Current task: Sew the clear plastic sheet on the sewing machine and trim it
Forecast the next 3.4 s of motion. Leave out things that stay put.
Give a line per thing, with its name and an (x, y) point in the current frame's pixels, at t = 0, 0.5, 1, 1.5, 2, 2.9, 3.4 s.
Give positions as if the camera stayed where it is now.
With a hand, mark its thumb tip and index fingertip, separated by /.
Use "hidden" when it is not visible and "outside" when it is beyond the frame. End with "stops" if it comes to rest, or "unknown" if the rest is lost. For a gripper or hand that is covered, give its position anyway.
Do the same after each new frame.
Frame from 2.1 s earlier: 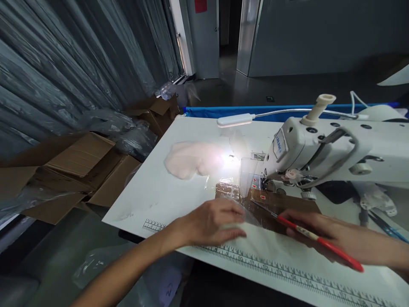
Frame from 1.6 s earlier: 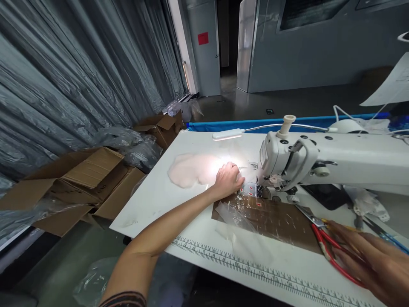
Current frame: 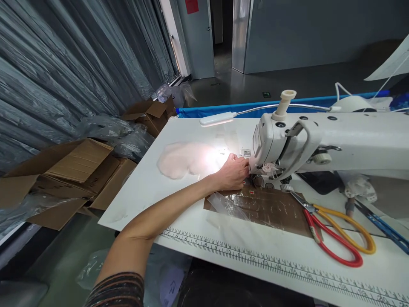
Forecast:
left hand: (240, 179)/(239, 181) (240, 163)/(241, 165) (231, 168)/(238, 172) (243, 174)/(243, 166) (247, 185)/(248, 181) (244, 184)/(248, 186) (245, 185)/(249, 184)

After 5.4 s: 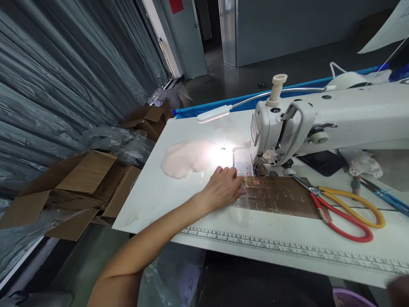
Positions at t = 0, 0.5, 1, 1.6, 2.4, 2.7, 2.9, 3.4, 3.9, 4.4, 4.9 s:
clear plastic sheet: (242, 178) (243, 184) (243, 182) (245, 183) (246, 185) (247, 186) (245, 185) (244, 185) (248, 188) (250, 185) (245, 186)
left hand: (247, 196)/(239, 185) (252, 186)/(245, 182) (247, 190)/(250, 191) (250, 190)/(249, 181) (252, 194)/(254, 182) (254, 195)/(257, 197) (254, 198)/(255, 198) (246, 202)/(238, 202) (235, 204)/(229, 211) (261, 202)/(257, 196) (248, 188)/(247, 178)

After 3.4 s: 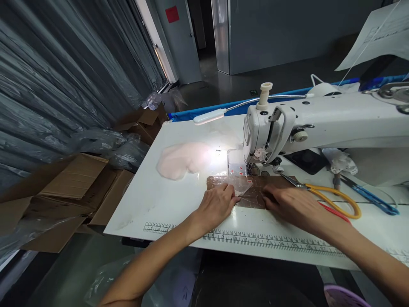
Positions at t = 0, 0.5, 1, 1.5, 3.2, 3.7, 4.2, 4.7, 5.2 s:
left hand: (240, 200)/(232, 200) (230, 202)/(224, 208) (254, 200)/(251, 194) (242, 186)/(241, 177) (247, 198)/(241, 199) (249, 239)/(241, 239) (240, 198)/(238, 190) (240, 188)/(242, 183) (235, 192)/(236, 191)
right hand: (263, 199)/(264, 200) (261, 187)/(259, 193) (264, 193)/(262, 199) (245, 200)/(247, 193) (280, 203)/(291, 209) unknown

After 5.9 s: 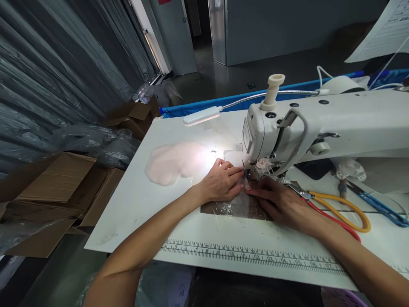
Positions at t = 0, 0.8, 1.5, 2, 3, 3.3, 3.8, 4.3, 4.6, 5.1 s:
clear plastic sheet: (239, 186) (239, 187) (238, 185) (240, 185) (240, 182) (239, 183) (238, 178) (239, 178) (239, 177) (236, 174)
left hand: (245, 187)/(245, 176) (245, 187)/(246, 177) (248, 189)/(243, 179) (245, 200)/(245, 191) (246, 189)/(244, 178) (242, 182)/(241, 170) (244, 203)/(246, 201) (245, 204)/(246, 203) (244, 211)/(243, 206) (243, 213)/(242, 203)
right hand: (260, 199)/(245, 192) (262, 198)/(246, 193) (262, 199)/(248, 192) (261, 201)/(246, 192) (262, 197)/(248, 185) (270, 186)/(259, 178) (263, 193)/(250, 183) (263, 196)/(248, 187) stops

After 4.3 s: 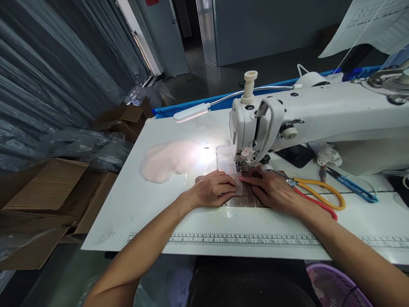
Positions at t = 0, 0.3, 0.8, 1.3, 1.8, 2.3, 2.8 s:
clear plastic sheet: (230, 171) (230, 170) (228, 168) (229, 168) (229, 166) (228, 164) (228, 163)
left hand: (236, 195)/(237, 194) (236, 201)/(235, 197) (235, 203)/(234, 195) (235, 200)/(236, 187) (235, 196)/(237, 180) (234, 192)/(236, 174) (235, 190)/(235, 172)
right hand: (253, 186)/(239, 179) (252, 188)/(239, 179) (251, 188)/(238, 179) (248, 187)/(239, 176) (248, 187)/(239, 177) (257, 180)/(248, 173) (260, 175)/(256, 174)

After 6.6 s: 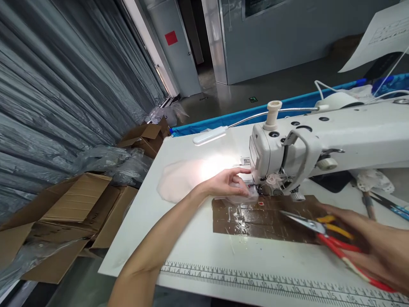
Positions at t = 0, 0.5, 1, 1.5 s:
red and yellow scissors: (336, 239) (285, 219) stops
left hand: (249, 197)/(252, 172) (249, 198)/(249, 169) (250, 196)/(246, 166) (241, 190)/(245, 167)
right hand: (334, 239)/(319, 212) (273, 211)/(271, 193) (272, 209)/(270, 195) (281, 207)/(276, 199)

